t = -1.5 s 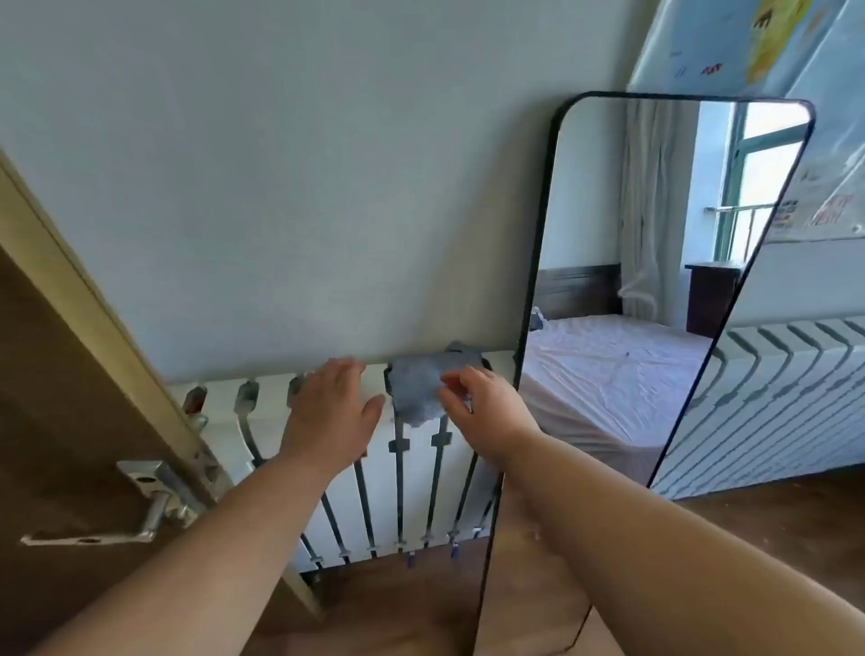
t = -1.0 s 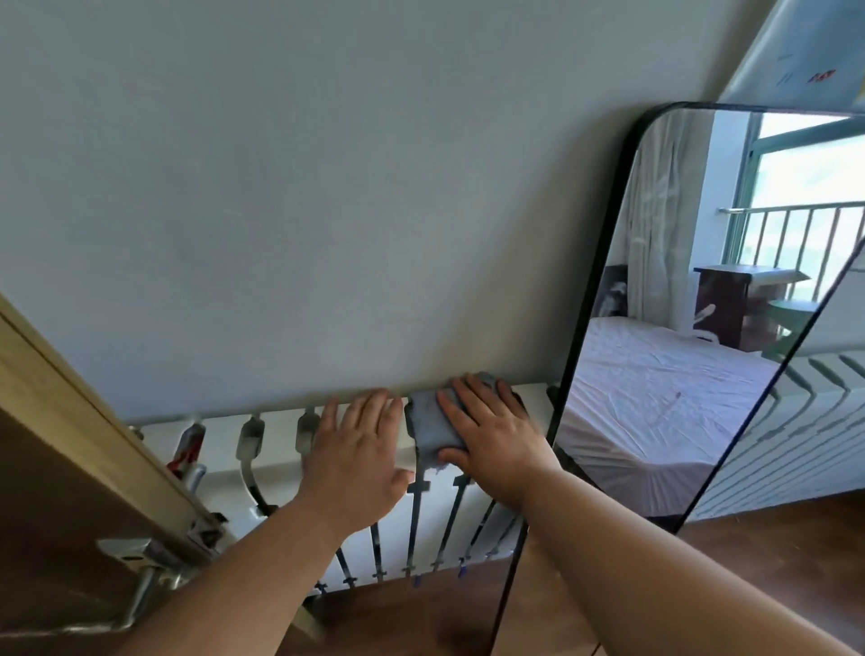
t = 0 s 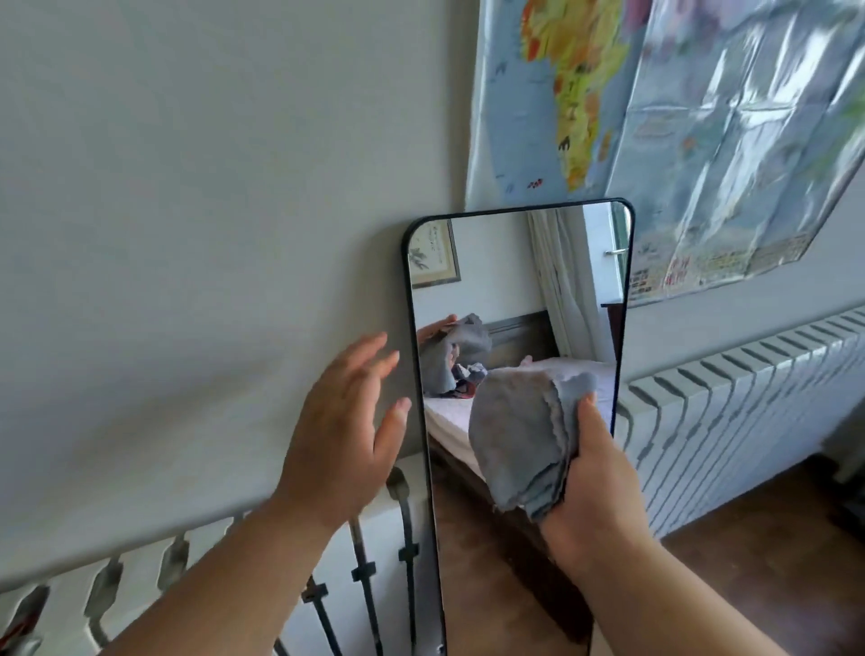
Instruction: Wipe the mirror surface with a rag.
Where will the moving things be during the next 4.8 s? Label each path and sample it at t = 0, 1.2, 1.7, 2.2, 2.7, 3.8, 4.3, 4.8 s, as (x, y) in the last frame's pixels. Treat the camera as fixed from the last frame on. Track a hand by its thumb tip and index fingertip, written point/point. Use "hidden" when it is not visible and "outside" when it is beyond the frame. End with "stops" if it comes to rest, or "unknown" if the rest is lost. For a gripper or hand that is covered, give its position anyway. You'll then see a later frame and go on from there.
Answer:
gray-blue rag: (524, 440) (449, 352) (463, 406) (497, 436) (517, 427) (468, 419) (579, 376) (568, 339)
left hand: (399, 399)/(392, 354) (410, 295)/(436, 251) (417, 297)/(438, 252) (435, 334)/(462, 295) stops
right hand: (587, 394)/(535, 397) (438, 385)/(442, 329) (452, 448)/(454, 388) (484, 473)/(486, 427) (500, 451)/(506, 408) (455, 472)/(454, 411) (559, 385)/(577, 354) (547, 353)/(558, 317)

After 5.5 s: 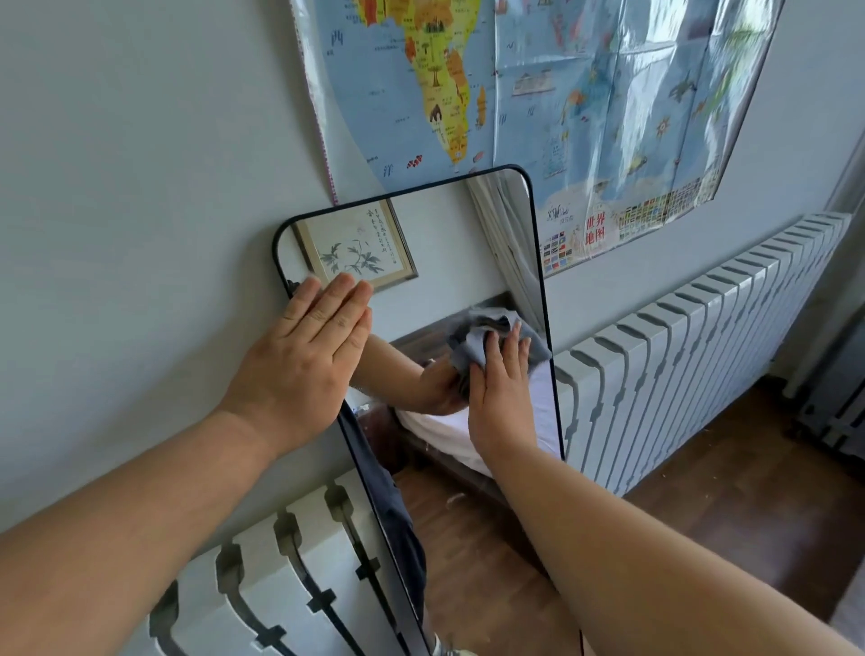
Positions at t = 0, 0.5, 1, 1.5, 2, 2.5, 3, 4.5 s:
gray-blue rag: (497, 346) (482, 381) (478, 425) (469, 453) (452, 511) (447, 513) (467, 466) (471, 484)
left hand: (340, 344)/(363, 294) (368, 397)/(389, 356) (368, 396)/(388, 357) (367, 398)/(388, 357) (365, 396)/(388, 357) (369, 398)/(388, 357) (366, 399)/(387, 358) (386, 497)/(400, 468)
right hand: (478, 360)/(492, 328) (462, 392)/(475, 358) (466, 420)/(479, 400) (458, 445)/(462, 431) (447, 500)/(448, 493) (430, 517)/(440, 494) (443, 481)/(450, 450) (451, 502)/(447, 470)

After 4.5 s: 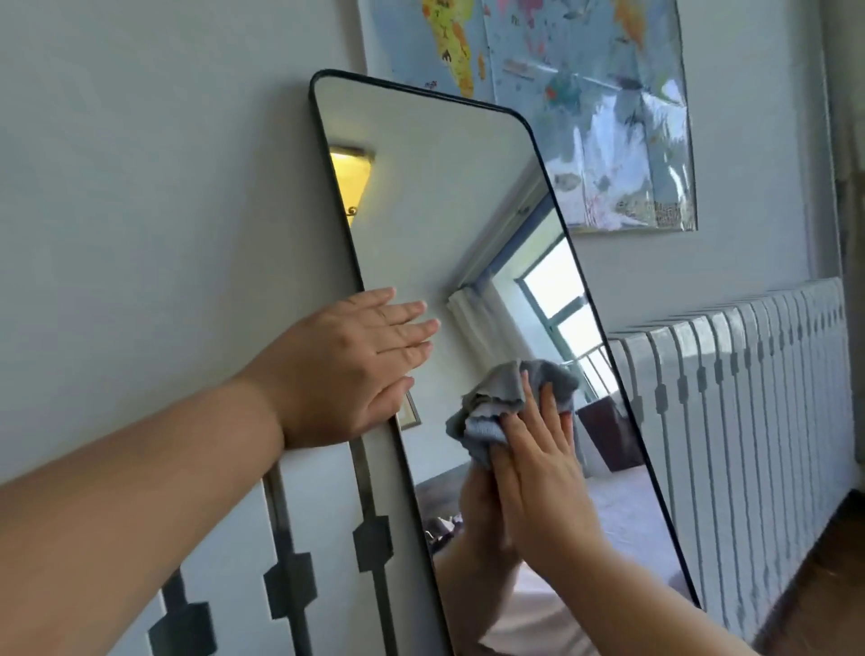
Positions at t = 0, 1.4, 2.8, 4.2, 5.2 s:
gray-blue rag: (519, 406) (554, 411) (521, 575) (643, 526) outside
left hand: (406, 375)/(424, 345) (412, 370)/(428, 351) (456, 473)/(476, 430) (453, 470)/(474, 434) outside/(518, 629)
right hand: (496, 430)/(485, 400) (527, 427)/(519, 388) (507, 625)/(497, 553) (620, 535)/(606, 503) outside

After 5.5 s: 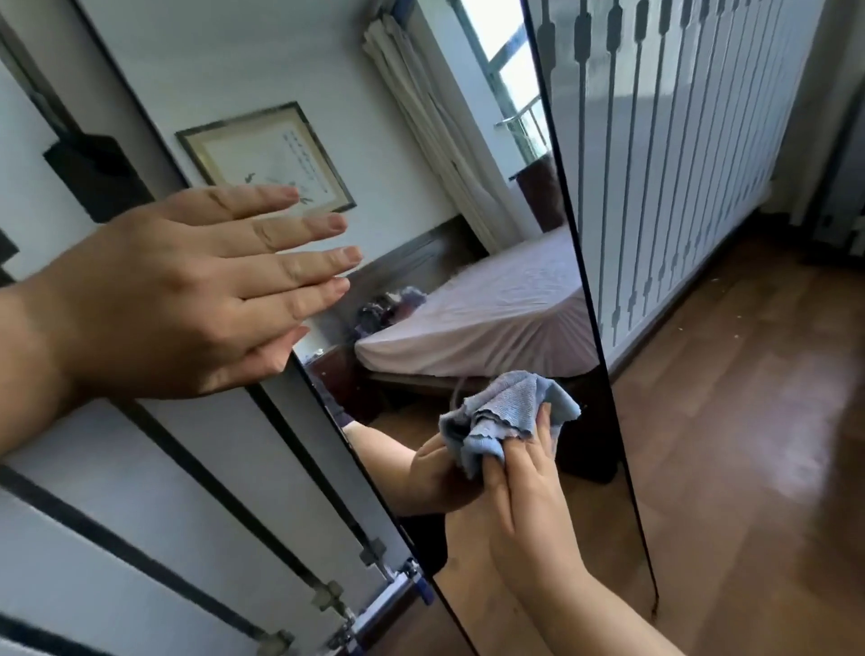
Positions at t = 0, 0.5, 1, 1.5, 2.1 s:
gray-blue rag: (511, 419) (533, 398) (495, 433) (405, 286) (441, 376)
right hand: (492, 452)/(482, 435) (511, 425)/(512, 394) (478, 483)/(476, 443) (377, 342)/(379, 280) (417, 421)/(416, 370)

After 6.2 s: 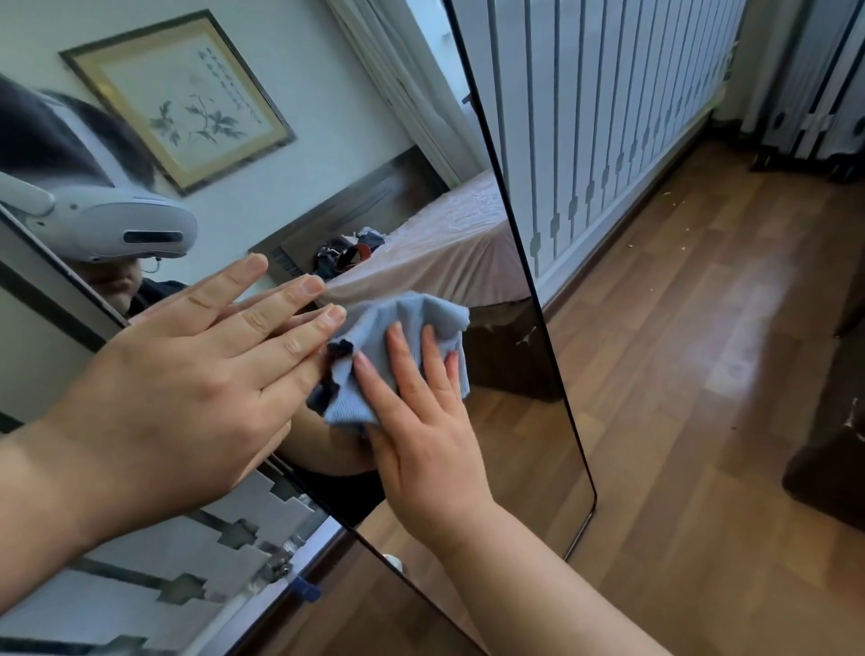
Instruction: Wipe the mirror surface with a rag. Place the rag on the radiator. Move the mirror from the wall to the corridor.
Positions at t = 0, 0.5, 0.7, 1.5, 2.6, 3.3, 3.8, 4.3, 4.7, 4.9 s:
gray-blue rag: (399, 354) (433, 401) (406, 426) (463, 439) hidden hidden hidden hidden hidden hidden
black-framed full-length mirror: (297, 149) (297, 149) (297, 149) (297, 149) (297, 149) (297, 149) (297, 149) (297, 149) (269, 147) (264, 152)
left hand: (285, 386)/(311, 335) (282, 385)/(319, 332) (286, 384)/(316, 332) (265, 387)/(300, 347) unknown
right hand: (373, 408)/(373, 350) (401, 436)/(409, 392) (383, 483)/(386, 433) (497, 408)/(477, 385) unknown

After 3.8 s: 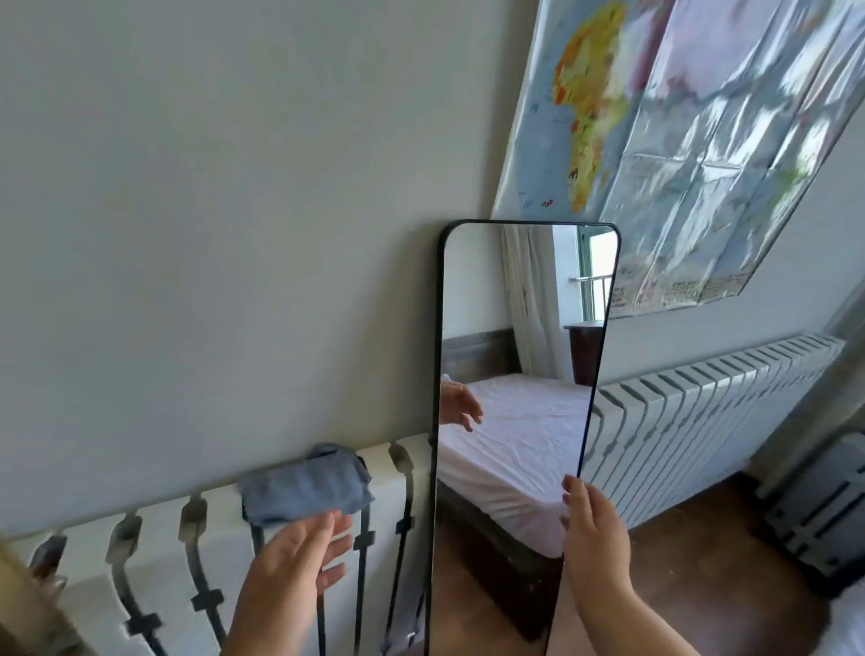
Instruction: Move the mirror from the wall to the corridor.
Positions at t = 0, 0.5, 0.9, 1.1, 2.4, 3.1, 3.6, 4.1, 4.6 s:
black-framed full-length mirror: (514, 433) (514, 433) (512, 420) (511, 419) outside hidden hidden hidden hidden
left hand: (323, 519)/(339, 520) (440, 435)/(423, 424) (444, 428)/(428, 424) (440, 424)/(437, 430) unknown
right hand: (573, 482)/(557, 479) (619, 396)/(601, 400) (602, 390)/(588, 386) (593, 395)/(577, 396) (420, 574)/(395, 577) unknown

